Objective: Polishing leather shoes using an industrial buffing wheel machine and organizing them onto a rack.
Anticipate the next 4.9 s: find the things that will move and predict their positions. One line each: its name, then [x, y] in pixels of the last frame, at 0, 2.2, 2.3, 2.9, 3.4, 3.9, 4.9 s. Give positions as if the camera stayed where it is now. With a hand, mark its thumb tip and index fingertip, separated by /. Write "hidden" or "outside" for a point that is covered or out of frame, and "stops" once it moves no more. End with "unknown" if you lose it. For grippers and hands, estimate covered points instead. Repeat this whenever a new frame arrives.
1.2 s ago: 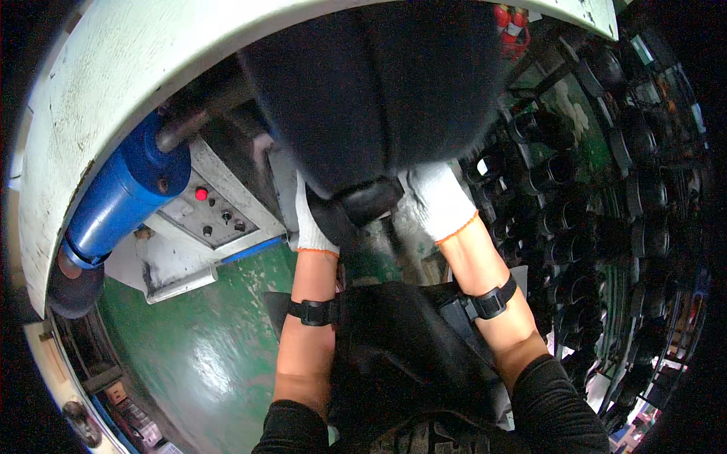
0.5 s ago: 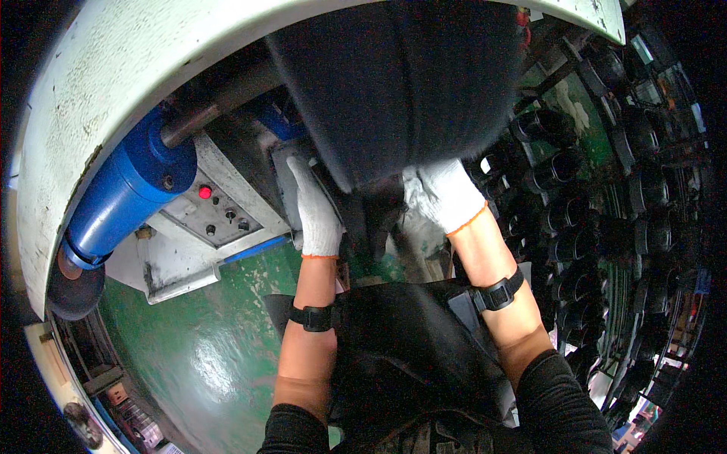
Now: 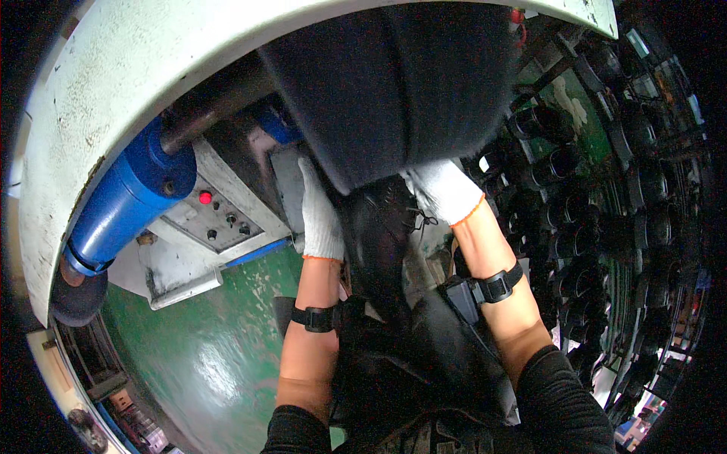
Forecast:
black leather dress shoe: [377, 238] [337, 178] [334, 179] [435, 183] [435, 171] [433, 192] [588, 352]
left hand: [302, 157]/[327, 148] [274, 150]/[300, 120] [274, 150]/[298, 121] [362, 149]/[387, 129] [359, 145]/[383, 125] [369, 150]/[410, 139] [506, 295]/[544, 292]
right hand: [408, 145]/[401, 136] [391, 184]/[380, 176] [388, 177]/[379, 163] [450, 169]/[446, 155] [442, 169]/[440, 158] [419, 217]/[417, 213] [565, 404]/[573, 385]

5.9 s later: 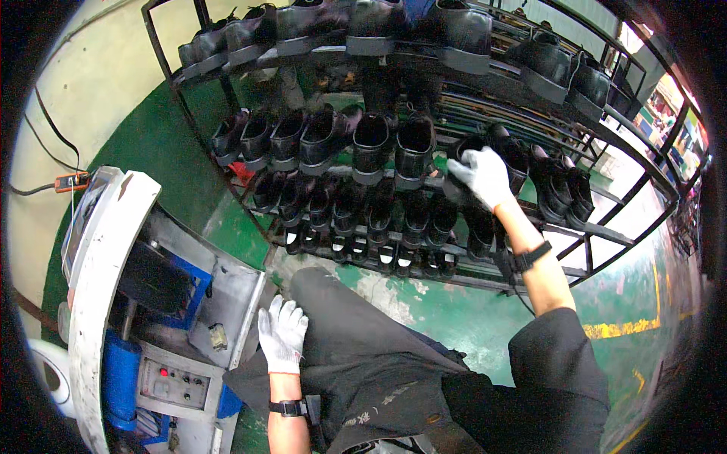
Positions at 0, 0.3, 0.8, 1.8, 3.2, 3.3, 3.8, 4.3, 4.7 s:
black leather dress shoe: [462, 170] [432, 240] [247, 331] [214, 311] [196, 315] [196, 317] [210, 326] [183, 322] [189, 313]
left hand: [262, 309]/[281, 298] [297, 302]/[320, 293] [226, 328]/[243, 302] [196, 318]/[204, 296] [175, 320]/[183, 306] [175, 322]/[183, 308] [182, 321]/[191, 314] [181, 309]/[186, 294] [192, 309]/[192, 297]
right hand: [453, 165]/[471, 173] [428, 256]/[456, 272] [287, 355]/[304, 349] [211, 281]/[206, 283] [207, 292]/[207, 291] [208, 292]/[207, 291] [201, 289]/[193, 284] [203, 280]/[196, 276] [200, 267]/[193, 264]

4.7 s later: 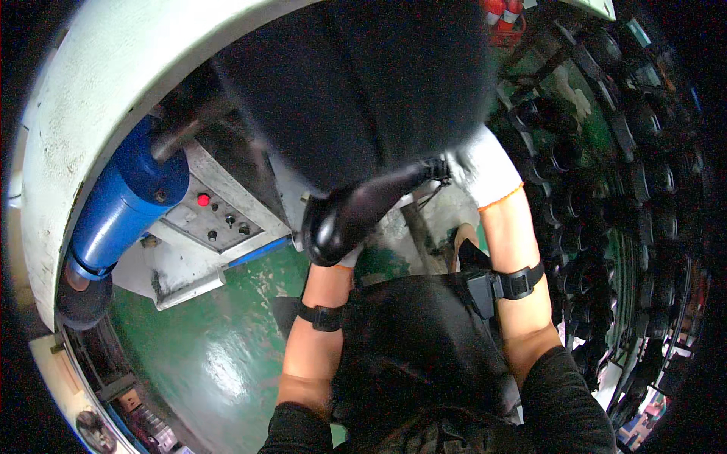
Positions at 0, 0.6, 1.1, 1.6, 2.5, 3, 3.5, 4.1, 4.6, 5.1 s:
black leather dress shoe: [363, 207] [388, 193] [333, 202] [378, 203] [420, 171] [400, 194] [420, 219] [578, 337] [652, 358] [651, 358]
left hand: [359, 182]/[370, 156] [367, 169]/[371, 147] [292, 167]/[300, 141] [303, 163]/[327, 138] [357, 135]/[379, 116] [332, 162]/[368, 137] [360, 186]/[439, 163] [486, 319]/[531, 305] [510, 339]/[533, 322] [504, 330]/[525, 318]
right hand: [445, 141]/[433, 119] [429, 182]/[417, 171] [379, 190]/[371, 181] [397, 169]/[390, 152] [452, 153]/[446, 152] [415, 188]/[407, 180] [406, 277]/[399, 274] [569, 394]/[570, 387] [667, 359]/[671, 354] [633, 393]/[637, 395]

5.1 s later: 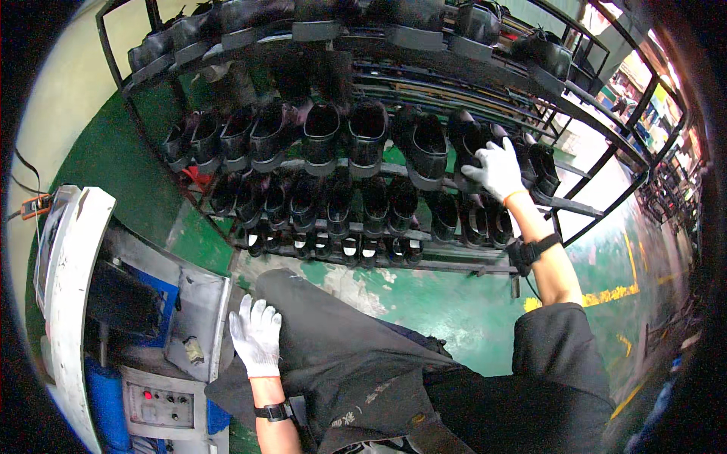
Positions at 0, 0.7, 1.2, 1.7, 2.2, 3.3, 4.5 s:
black leather dress shoe: [468, 145] [295, 298] [240, 327] [219, 330] [217, 332] [221, 340] [212, 321]
left hand: [230, 315]/[246, 298] [223, 319]/[250, 291] [185, 353]/[194, 331] [161, 337]/[171, 318] [147, 340]/[153, 325] [149, 344]/[158, 330] [175, 329]/[166, 326]
right hand: [463, 167]/[476, 159] [283, 369]/[301, 349] [204, 318]/[203, 327] [169, 313]/[161, 309] [175, 307]/[172, 306] [176, 303]/[171, 299] [166, 271]/[162, 274]

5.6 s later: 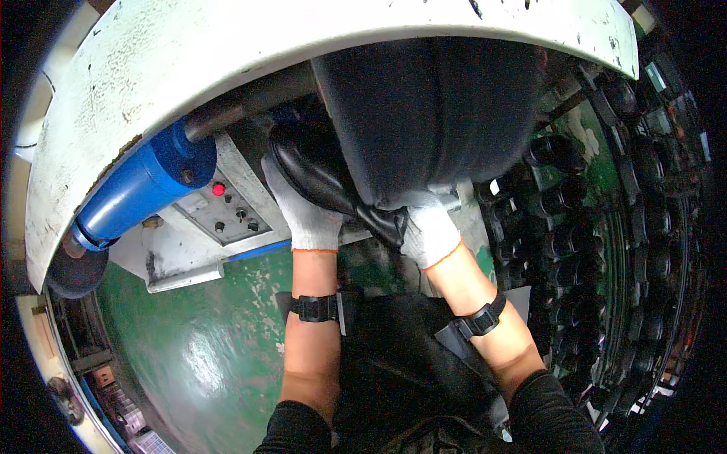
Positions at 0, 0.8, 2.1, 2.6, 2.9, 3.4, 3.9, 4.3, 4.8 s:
black leather dress shoe: [335, 187] [425, 209] [452, 215] [482, 302] [574, 369] [626, 415] [624, 415] [624, 415] hidden
black leather shoe with stitched toe: hidden hidden hidden hidden [613, 423] [613, 423] [612, 420] [577, 442] [519, 366]
left hand: [280, 148]/[308, 116] [358, 173]/[384, 150] [388, 169]/[443, 155] [436, 252]/[503, 247] [534, 347]/[559, 332] [547, 361]/[557, 349] [533, 363]/[544, 343] [531, 366]/[544, 356] [517, 359]/[544, 343]
right hand: [397, 189]/[386, 189] [461, 195]/[457, 166] [433, 246]/[434, 244] [495, 384]/[493, 365] [557, 424]/[565, 412] [636, 423]/[637, 421] [611, 440]/[614, 439] outside outside

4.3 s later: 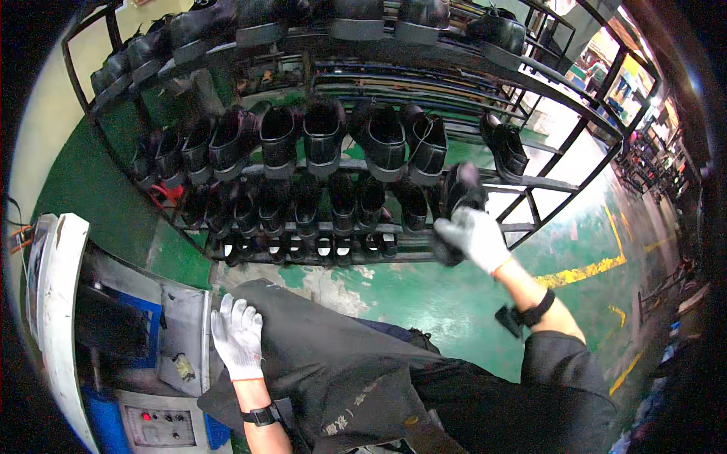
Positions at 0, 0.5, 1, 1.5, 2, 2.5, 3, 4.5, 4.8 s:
black leather shoe with stitched toe: [459, 204] [253, 309] [206, 344] [189, 344] [188, 344] [179, 351] [186, 357] [180, 332] [171, 354]
left hand: [213, 312]/[229, 295] [199, 323]/[217, 295] [163, 365]/[170, 333] [147, 352]/[153, 329] [142, 352]/[149, 340] [142, 362]/[145, 348] [142, 361]/[144, 346] [147, 338]/[148, 319] [141, 352]/[140, 340]
right hand: [442, 224]/[460, 231] [261, 361]/[277, 347] [187, 323]/[182, 332] [148, 314]/[145, 328] [157, 324]/[158, 323] [155, 326]/[153, 325] [153, 325]/[148, 323] [159, 309]/[158, 316] [154, 329]/[159, 331]

